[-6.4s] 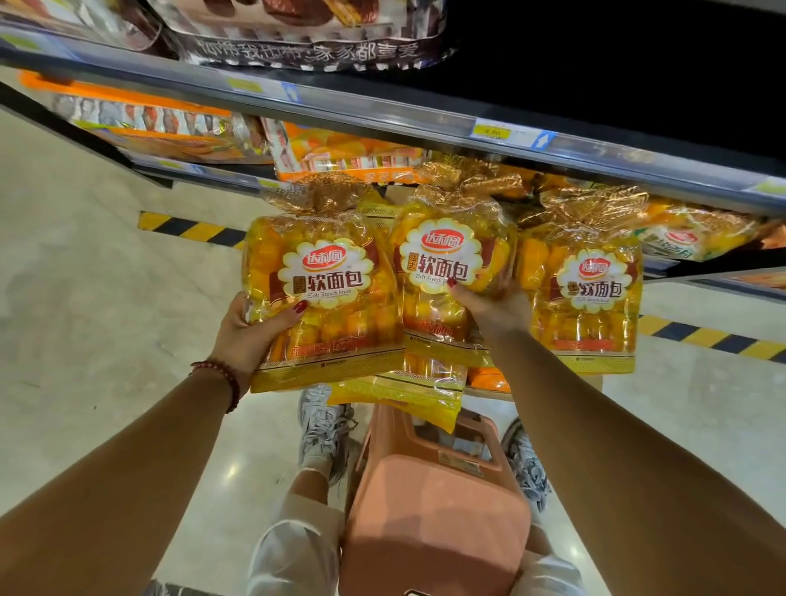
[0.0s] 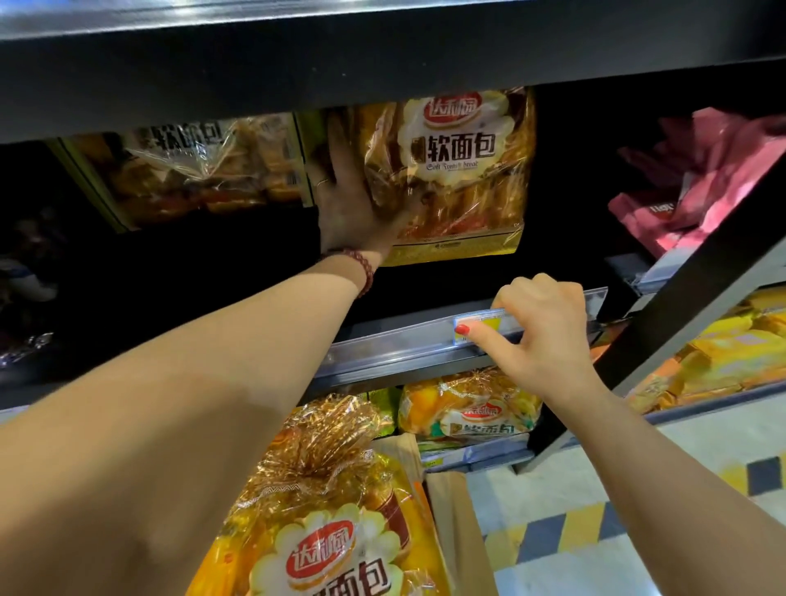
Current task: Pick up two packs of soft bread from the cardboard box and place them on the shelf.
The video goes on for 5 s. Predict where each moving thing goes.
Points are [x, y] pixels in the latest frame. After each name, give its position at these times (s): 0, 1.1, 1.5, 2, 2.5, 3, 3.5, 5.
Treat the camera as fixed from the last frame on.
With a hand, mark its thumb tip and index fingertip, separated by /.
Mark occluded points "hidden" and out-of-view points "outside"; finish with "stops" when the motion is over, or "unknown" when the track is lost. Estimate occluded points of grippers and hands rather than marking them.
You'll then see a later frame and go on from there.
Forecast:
yellow soft bread bag with gathered gold top: [329, 535] [329, 535] [329, 535] [329, 535] [351, 550] [313, 529] [250, 529] [119, 565]
left hand: [423, 190]/[339, 123] [455, 217]/[474, 169] [437, 238]/[462, 175] [222, 420]/[211, 325] outside outside outside/[6, 580] outside
right hand: [460, 317]/[506, 320] [461, 319]/[500, 318] [460, 321]/[506, 327] [394, 472]/[426, 398] outside outside outside outside/[497, 507]

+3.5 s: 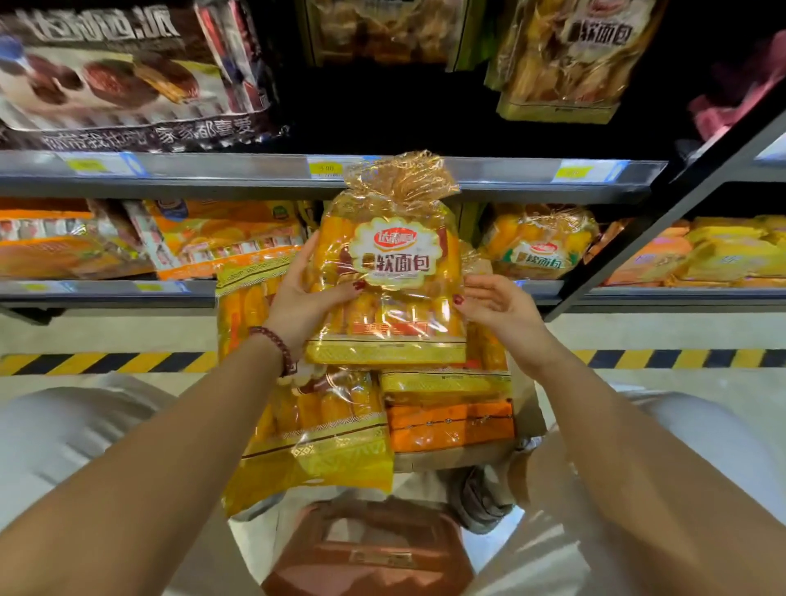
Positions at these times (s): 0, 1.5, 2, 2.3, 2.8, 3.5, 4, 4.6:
yellow soft bread bag with gathered gold top: [391, 278] [340, 262] [387, 187] [395, 164] [410, 135] [414, 130] [422, 133] [443, 140]
yellow soft bread bag with gathered gold top: [457, 366] [513, 274] [601, 189] [601, 151] [603, 83] [586, 76] [596, 66] [608, 62]
left hand: [362, 291]/[320, 233] [302, 289]/[254, 213] [361, 194]/[312, 117] [380, 163]/[333, 94] [417, 113]/[368, 51] [415, 118]/[382, 67] [418, 123]/[382, 70] [437, 128]/[399, 55]
right hand: [456, 306]/[464, 281] [542, 281]/[585, 219] [630, 209]/[691, 155] [625, 171]/[684, 130] [623, 99]/[664, 75] [602, 92]/[650, 74] [541, 130]/[566, 50] [571, 118]/[590, 82]

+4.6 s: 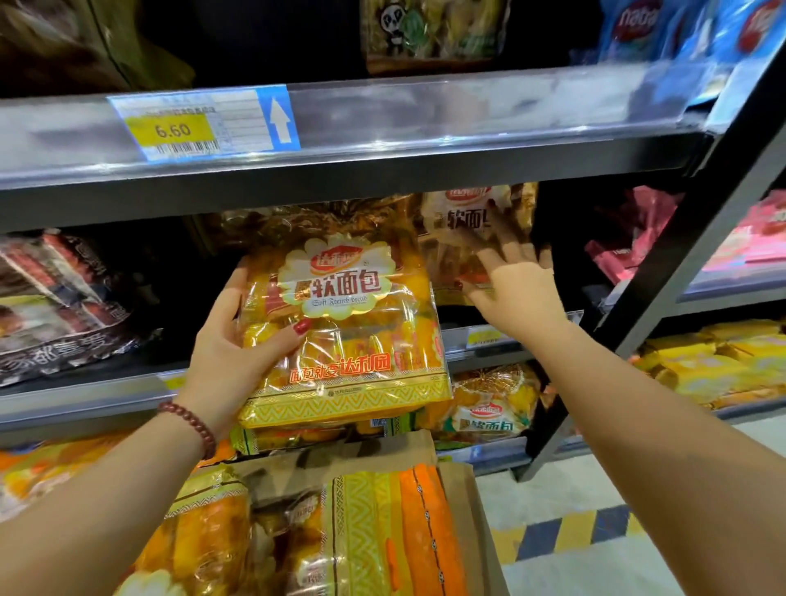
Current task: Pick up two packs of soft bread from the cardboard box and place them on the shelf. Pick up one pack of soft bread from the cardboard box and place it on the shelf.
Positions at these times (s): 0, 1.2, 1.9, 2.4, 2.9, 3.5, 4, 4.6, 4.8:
yellow soft bread bag with gathered gold top: [341, 315] [463, 285] [461, 249] [463, 259] [474, 254] stops
wide flat yellow soft bread pack: [187, 543] [187, 543] [187, 543] [187, 543] [187, 543] [187, 543] [187, 543] outside outside
left hand: [300, 330]/[247, 261] [438, 301]/[383, 235] unknown
right hand: [465, 282]/[476, 245] [497, 356]/[541, 271] [480, 292]/[522, 232] [492, 298]/[544, 216] [499, 304]/[529, 235] [471, 292]/[490, 239] [430, 390]/[439, 320] outside/[248, 559] outside/[257, 574]

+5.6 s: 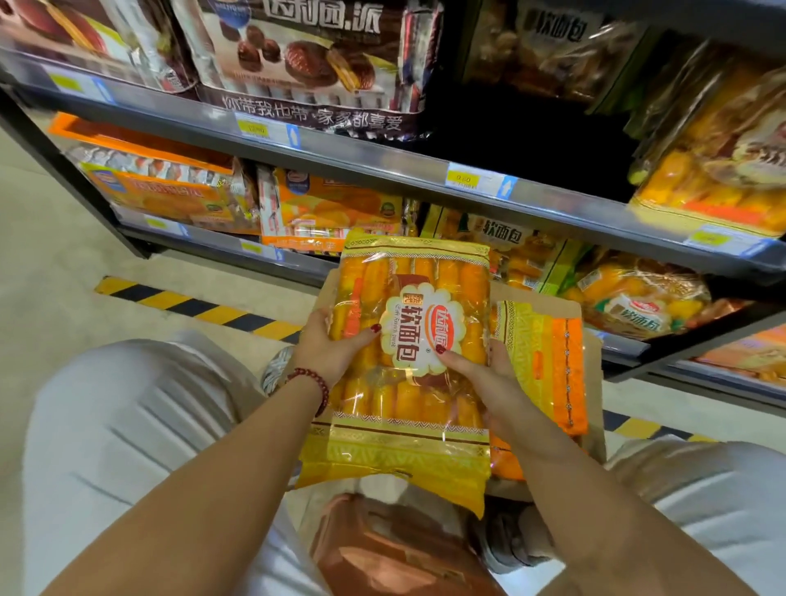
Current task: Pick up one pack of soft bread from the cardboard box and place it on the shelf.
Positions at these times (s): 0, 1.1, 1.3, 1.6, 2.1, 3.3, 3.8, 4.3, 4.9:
wide flat yellow soft bread pack: [405, 361] [549, 324] [511, 281] [518, 256] [554, 230] [554, 97] [552, 74] [551, 55] [561, 64]
left hand: [378, 325]/[332, 306] [448, 250]/[428, 195] [421, 231]/[389, 185] [394, 226]/[371, 197] [459, 244]/[409, 132] unknown
right hand: [437, 355]/[465, 337] [582, 277]/[577, 218] [598, 276]/[637, 204] [594, 310]/[663, 233] [601, 259]/[673, 211] [597, 148]/[653, 118] unknown

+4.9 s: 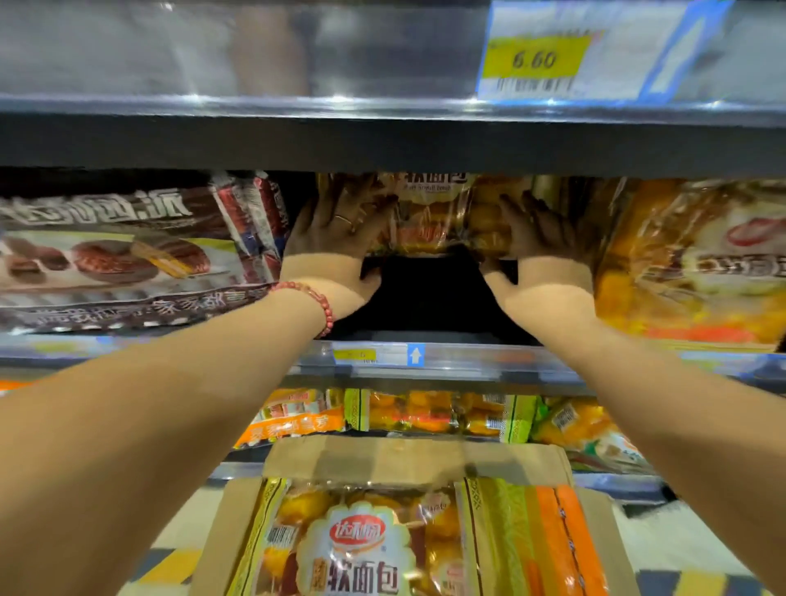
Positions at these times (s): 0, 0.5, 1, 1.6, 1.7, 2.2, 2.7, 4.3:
wide flat yellow soft bread pack: [430, 211] [416, 329] [416, 329] [416, 329] [416, 329] [416, 329] [416, 329] hidden
wide flat yellow soft bread pack with barcodes: [378, 546] [378, 546] [388, 539] [387, 539] [388, 540] [388, 542] [395, 534] [423, 283]
left hand: [379, 264]/[386, 199] [323, 484]/[293, 415] outside/[222, 571] outside/[245, 591] outside/[257, 593] outside/[249, 588] outside/[258, 576] [328, 371]/[294, 225]
right hand: [486, 259]/[504, 230] [449, 523]/[462, 451] outside/[527, 565] outside/[528, 564] outside/[522, 568] outside/[487, 579] outside/[488, 573] [519, 389]/[599, 227]

